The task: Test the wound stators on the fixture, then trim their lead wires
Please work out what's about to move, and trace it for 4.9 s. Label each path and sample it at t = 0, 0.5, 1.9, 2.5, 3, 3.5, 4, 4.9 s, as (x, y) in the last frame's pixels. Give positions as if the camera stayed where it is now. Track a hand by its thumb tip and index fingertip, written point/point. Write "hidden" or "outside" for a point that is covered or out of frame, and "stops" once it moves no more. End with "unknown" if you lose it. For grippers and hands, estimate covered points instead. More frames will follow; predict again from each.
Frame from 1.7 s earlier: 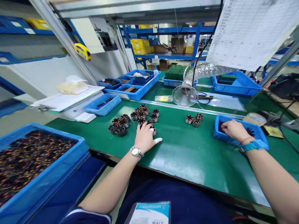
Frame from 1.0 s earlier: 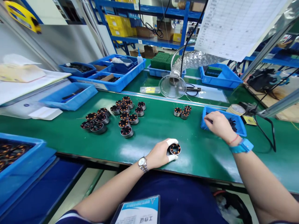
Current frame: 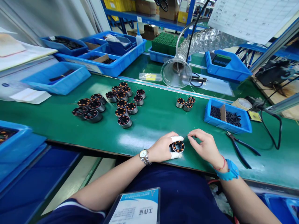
left hand: (182, 158)/(186, 140) (182, 157)/(185, 140) (182, 158)/(181, 140) (180, 160)/(181, 142) (179, 165)/(182, 148) (179, 156)/(182, 142) (180, 157)/(184, 146) (165, 125)/(162, 125)
right hand: (190, 137)/(188, 139) (188, 139)/(185, 140) (183, 140)/(182, 142) (188, 144)/(184, 137) (188, 151)/(185, 152) (182, 145)/(184, 151) (182, 158)/(178, 146) (176, 153)/(179, 140)

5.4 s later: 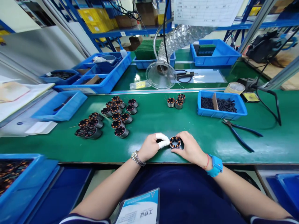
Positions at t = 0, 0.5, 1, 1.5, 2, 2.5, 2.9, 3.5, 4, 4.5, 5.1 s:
copper-wound stator: (175, 143) (165, 134) (175, 138) (175, 139) (176, 139) (177, 139) (177, 139) (175, 142) stops
blue-handled cutting pliers: (238, 132) (238, 132) (238, 132) (238, 132) (238, 132) (238, 132) (238, 132) (238, 132) (238, 132) (238, 132) (210, 134)
left hand: (170, 142)/(169, 144) (160, 130)/(158, 130) (155, 128)/(152, 128) (165, 133)/(163, 135) (172, 146)/(171, 142) (159, 128)/(158, 129) (166, 137)/(165, 139) (181, 143)/(181, 135) (180, 144)/(179, 133) (180, 143)/(178, 133) (180, 133)/(178, 132)
right hand: (171, 151)/(175, 140) (168, 148)/(171, 129) (174, 145)/(174, 134) (174, 145)/(176, 134) (174, 145)/(177, 135) (175, 145)/(177, 136) (175, 144)/(178, 136) (178, 149)/(179, 138) (183, 136)/(182, 138) (219, 124)/(221, 121) (208, 141)/(211, 130)

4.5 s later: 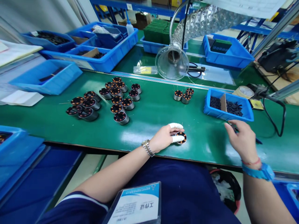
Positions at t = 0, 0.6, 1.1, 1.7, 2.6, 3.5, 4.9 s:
copper-wound stator: (180, 138) (180, 138) (180, 138) (180, 138) (180, 138) (180, 138) (179, 100)
copper-wound stator: (121, 118) (121, 118) (121, 118) (121, 118) (121, 118) (121, 118) (150, 130)
blue-handled cutting pliers: (235, 128) (217, 134) (198, 133) (201, 132) (193, 135) (219, 128) hidden
left hand: (185, 139)/(183, 128) (187, 129)/(184, 128) (186, 130)/(184, 129) (186, 130)/(183, 124) (181, 132)/(180, 131) (183, 150)/(181, 131) (153, 135)/(152, 128)
right hand: (226, 126)/(227, 123) (212, 141)/(217, 131) (199, 140)/(201, 129) (201, 138)/(204, 129) (194, 142)/(196, 131) (217, 135)/(222, 127) unknown

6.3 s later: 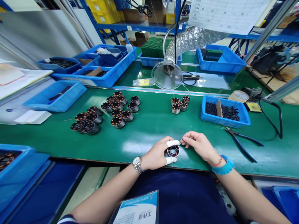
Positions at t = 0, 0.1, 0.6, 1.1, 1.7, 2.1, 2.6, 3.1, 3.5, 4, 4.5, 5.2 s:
copper-wound stator: (173, 151) (173, 151) (173, 151) (173, 151) (173, 151) (173, 150) (173, 150) (168, 158) (173, 151) (172, 148) (171, 148) (172, 146)
left hand: (177, 160)/(182, 145) (176, 160)/(182, 145) (176, 160)/(181, 144) (176, 160)/(182, 143) (176, 160)/(182, 144) (176, 160)/(178, 140) (176, 162)/(178, 144) (172, 176)/(179, 155) (176, 159)/(179, 145) (175, 158)/(177, 146) (175, 158)/(177, 145) (166, 147)/(168, 143)
right hand: (183, 138)/(183, 141) (183, 138)/(183, 142) (182, 142)/(180, 144) (183, 143)/(179, 145) (182, 143)/(180, 146) (182, 142)/(179, 144) (178, 143)/(181, 147) (185, 154)/(179, 153) (179, 143)/(184, 149) (179, 153)/(178, 154) (182, 153)/(174, 146) (178, 155)/(178, 138)

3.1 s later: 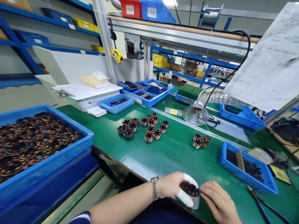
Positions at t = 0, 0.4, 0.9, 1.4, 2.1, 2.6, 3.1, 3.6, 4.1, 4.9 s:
copper-wound stator: (191, 193) (191, 187) (189, 184) (188, 184) (190, 181) (192, 183) stops
left hand: (195, 214)/(199, 194) (192, 199)/(197, 184) (191, 198)/(195, 184) (190, 197)/(195, 182) (184, 179)/(185, 176) (185, 170)/(184, 171) (184, 164)/(186, 168) (190, 173)/(190, 169) (186, 161)/(184, 160) (189, 167)/(187, 166)
right hand: (205, 196)/(200, 191) (197, 182)/(201, 191) (196, 192)/(194, 194) (200, 193)/(193, 182) (195, 196)/(197, 175) (189, 190)/(192, 175) (189, 188)/(193, 179) (189, 188)/(195, 182) (189, 188)/(195, 182) (189, 185)/(196, 184)

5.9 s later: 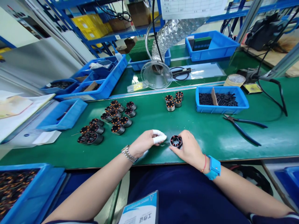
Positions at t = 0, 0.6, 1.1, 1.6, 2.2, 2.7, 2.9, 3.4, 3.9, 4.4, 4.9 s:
blue-handled cutting pliers: (242, 126) (242, 126) (242, 126) (242, 126) (242, 126) (242, 126) (242, 126) (236, 124) (197, 133) (196, 134) (200, 129)
left hand: (166, 138)/(165, 139) (167, 147)/(166, 143) (159, 132)/(157, 134) (165, 135)/(163, 134) (178, 147)/(175, 136) (177, 146)/(178, 136) (176, 146)/(177, 134) (183, 136)/(181, 130) (185, 132)/(184, 133) (184, 132)/(184, 132) (185, 134)/(183, 130)
right hand: (171, 146)/(178, 141) (173, 149)/(176, 135) (173, 145)/(178, 142) (173, 146)/(179, 142) (182, 135)/(180, 133) (186, 125)/(186, 129) (215, 121)/(217, 117) (232, 130)/(237, 122) (201, 140)/(202, 128) (202, 139)/(201, 128) (203, 137)/(203, 126)

